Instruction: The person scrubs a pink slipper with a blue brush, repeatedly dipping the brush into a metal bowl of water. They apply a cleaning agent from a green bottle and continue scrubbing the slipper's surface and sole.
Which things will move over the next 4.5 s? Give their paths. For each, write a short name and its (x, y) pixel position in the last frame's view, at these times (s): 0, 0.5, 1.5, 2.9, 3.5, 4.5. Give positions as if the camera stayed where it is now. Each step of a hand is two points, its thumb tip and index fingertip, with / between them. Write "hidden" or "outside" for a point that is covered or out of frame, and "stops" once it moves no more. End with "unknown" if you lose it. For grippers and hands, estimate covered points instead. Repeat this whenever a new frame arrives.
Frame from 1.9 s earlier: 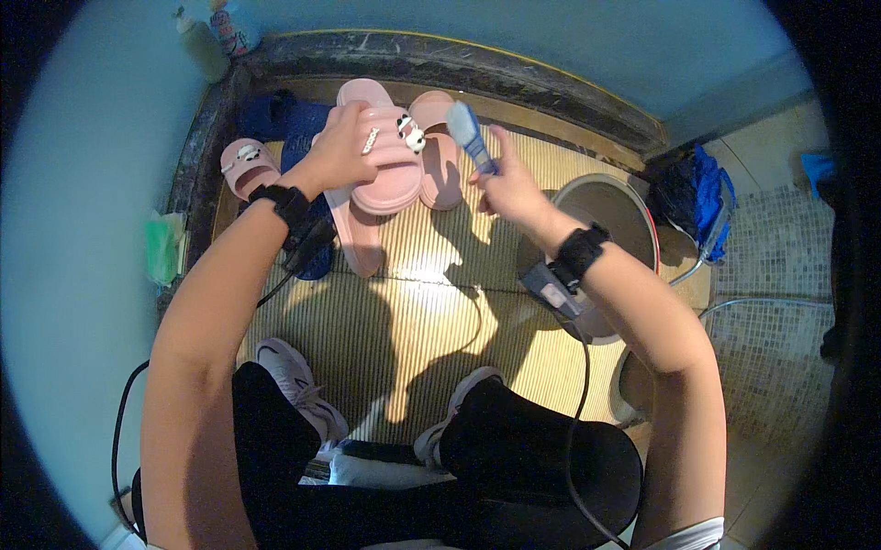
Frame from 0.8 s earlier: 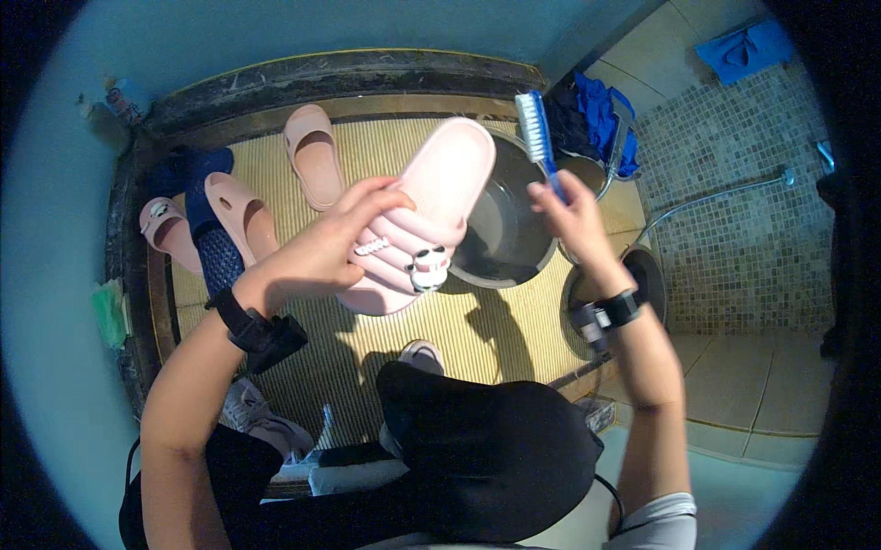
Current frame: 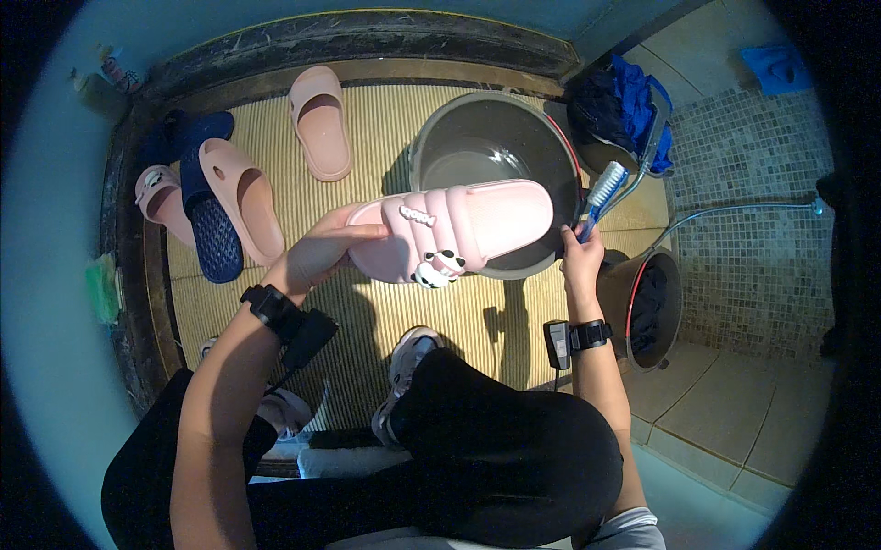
pink slipper with panda charm: (447, 231) (534, 80) (382, 14) (388, 43) (473, 147) (411, 190)
blue scrub brush: (599, 201) (536, 165) (366, 101) (336, 111) (431, 219) (536, 238)
left hand: (386, 228)/(398, 213) (461, 59)/(487, 43) (299, 57)/(319, 23) (278, 55)/(293, 46) (378, 103)/(404, 109) (356, 229)/(358, 207)
right hand: (562, 226)/(571, 235) (576, 97)/(573, 99) (423, 477)/(433, 466) (388, 510)/(409, 484) (527, 285)/(511, 268) (530, 288)/(529, 272)

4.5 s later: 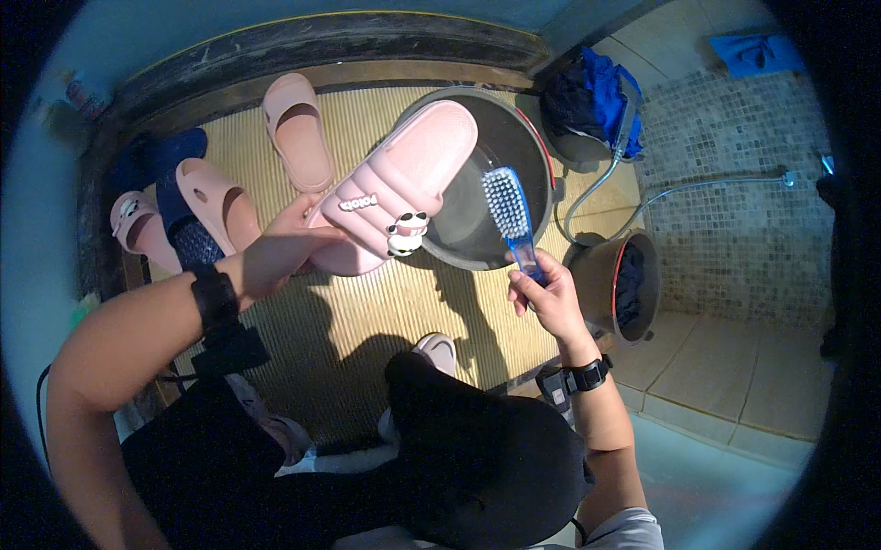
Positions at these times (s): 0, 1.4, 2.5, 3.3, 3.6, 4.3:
pink slipper with panda charm: (395, 190) (359, 197) (403, 185) (393, 177) (384, 202) (373, 191)
blue scrub brush: (515, 224) (472, 214) (476, 151) (429, 170) (496, 144) (488, 164)
left hand: (348, 233)/(344, 210) (328, 234)/(332, 220) (349, 213)/(339, 193) (326, 206)/(324, 177) (319, 225)/(328, 197) (321, 202)/(332, 174)
right hand: (514, 271)/(511, 257) (496, 223)/(490, 216) (499, 204)/(495, 169) (483, 217)/(478, 185) (510, 190)/(512, 165) (491, 218)/(486, 185)

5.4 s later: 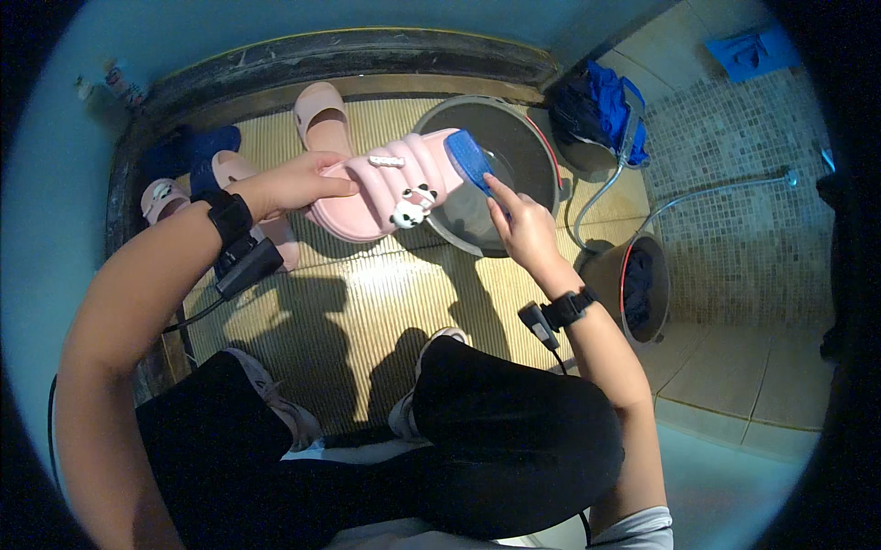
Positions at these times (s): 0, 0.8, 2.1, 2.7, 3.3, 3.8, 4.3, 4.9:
blue scrub brush: (475, 165) (494, 163) (427, 190) (437, 171) (461, 156) (466, 158) (477, 163) (459, 178)
left hand: (356, 191)/(358, 175) (334, 229)/(335, 201) (325, 234)/(321, 186) (332, 233)/(329, 193) (329, 232)/(323, 197) (329, 236)/(320, 201) (323, 238)/(314, 210) (316, 219)/(311, 201)
right hand: (498, 205)/(495, 182) (536, 149)/(540, 149) (443, 184)/(469, 190) (447, 165)/(465, 173) (482, 151)/(501, 163) (484, 154)/(505, 167) (503, 157)/(530, 166) (492, 175)/(521, 188)

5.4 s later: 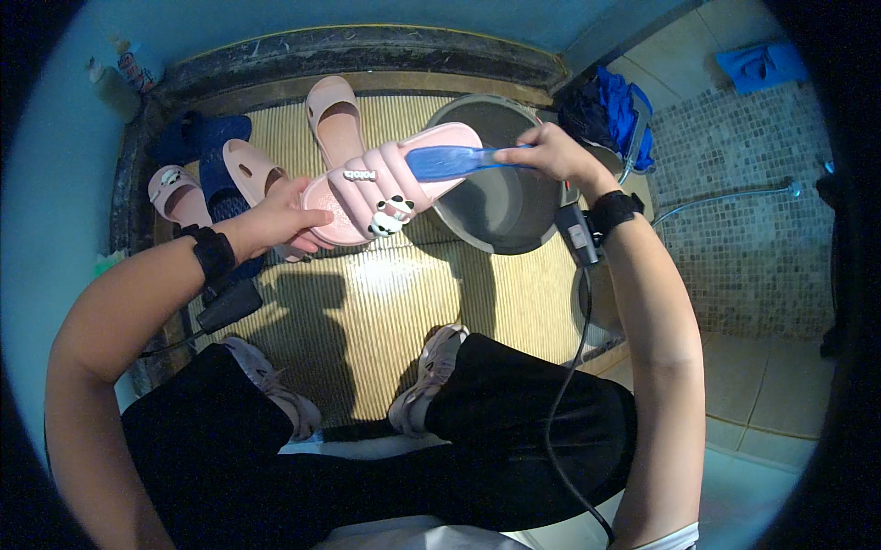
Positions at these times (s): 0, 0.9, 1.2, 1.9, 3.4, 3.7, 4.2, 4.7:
blue scrub brush: (465, 161) (508, 145) (435, 188) (455, 187) (464, 179) (483, 168) (449, 188) (425, 191)
left hand: (331, 212)/(324, 194) (327, 211)/(322, 195) (327, 208)/(324, 190) (326, 203)/(323, 183) (339, 229)/(339, 185) (331, 233)/(333, 188) (335, 221)/(330, 196) (338, 227)/(333, 202)
right hand: (496, 160)/(522, 173) (529, 145)/(551, 162) (460, 181)/(486, 192) (485, 190)/(508, 206) (483, 180)/(506, 192) (509, 167)/(537, 180) (475, 185)/(502, 194) (439, 194)/(466, 199)

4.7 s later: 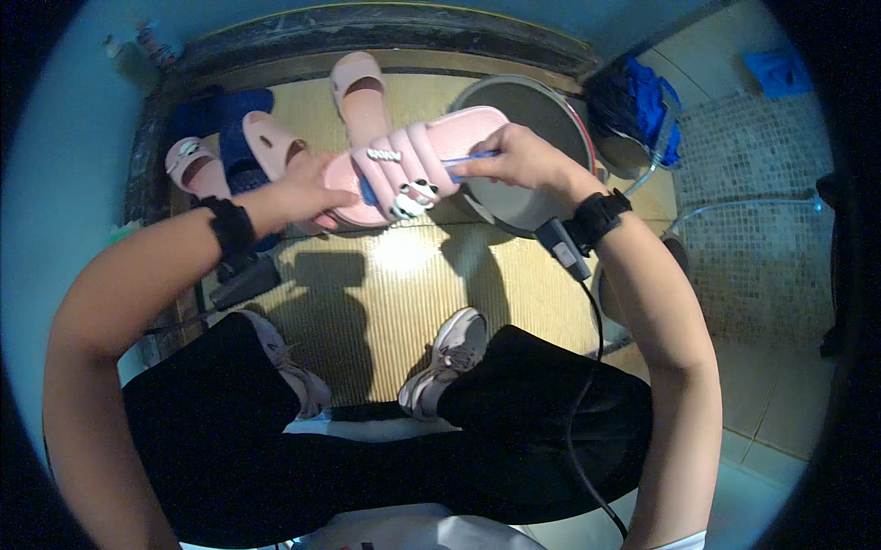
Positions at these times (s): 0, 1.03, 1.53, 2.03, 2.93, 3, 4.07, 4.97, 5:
pink slipper with panda charm: (413, 165) (316, 177) (319, 189) stops
blue scrub brush: (452, 166) (495, 104) (505, 122) (496, 121) (478, 72) (477, 73) (352, 180) (348, 186) (348, 186)
green soap in mesh bag: (118, 243) (118, 243) (118, 243) (129, 244) (375, 131) (374, 133) (339, 151) (353, 118) (355, 120)
left hand: (359, 199)/(355, 175) (302, 228)/(312, 225) (167, 210)/(146, 198) (144, 257)/(114, 233) (345, 137)/(382, 133) (348, 139)/(383, 136) (298, 163)/(350, 167) (324, 135)/(366, 130) (326, 137)/(366, 134)
right hand: (466, 170)/(493, 178) (537, 113)/(556, 142) (544, 127)/(565, 151) (536, 125)/(552, 151) (518, 91)/(524, 117) (515, 93)/(522, 118) (393, 204)/(397, 200) (373, 208)/(375, 205) (373, 209)/(375, 206)

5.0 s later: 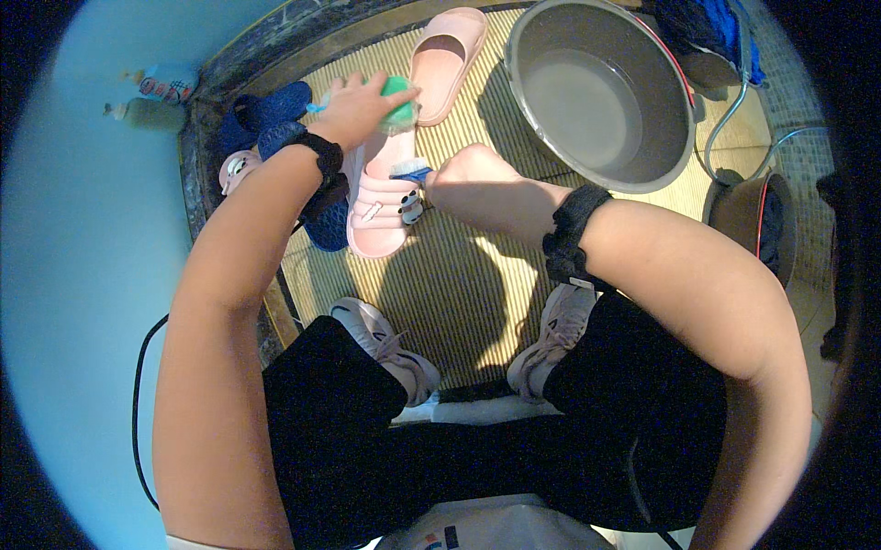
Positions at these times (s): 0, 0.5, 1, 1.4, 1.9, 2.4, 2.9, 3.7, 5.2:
pink slipper with panda charm: (383, 190) (383, 190) (383, 190) (383, 190) (383, 190) (385, 187) (484, 165) (485, 183) (495, 137)
blue scrub brush: (414, 173) (412, 131) (438, 79) (427, 71) (441, 35) outside (646, 33) (630, 121) (630, 108)
green soap in mesh bag: (396, 103) (350, 125) (191, 234) (207, 279) (209, 304) (209, 304) (209, 304) hidden hidden
left hand: (378, 121)/(421, 105) (324, 140)/(376, 115) (210, 251)/(179, 209) (226, 280)/(187, 271) (306, 254)/(306, 244) (358, 237)/(364, 229) (377, 170)/(390, 150) (402, 195)/(406, 184) (420, 145)/(423, 145)
right hand: (449, 192)/(450, 187) (471, 139)/(466, 135) (494, 87)/(522, 84) (485, 80)/(517, 77) (488, 43)/(518, 52) (545, 7)/(554, 27) (699, 44)/(701, 74) (658, 114)/(677, 137) (659, 108)/(687, 134)

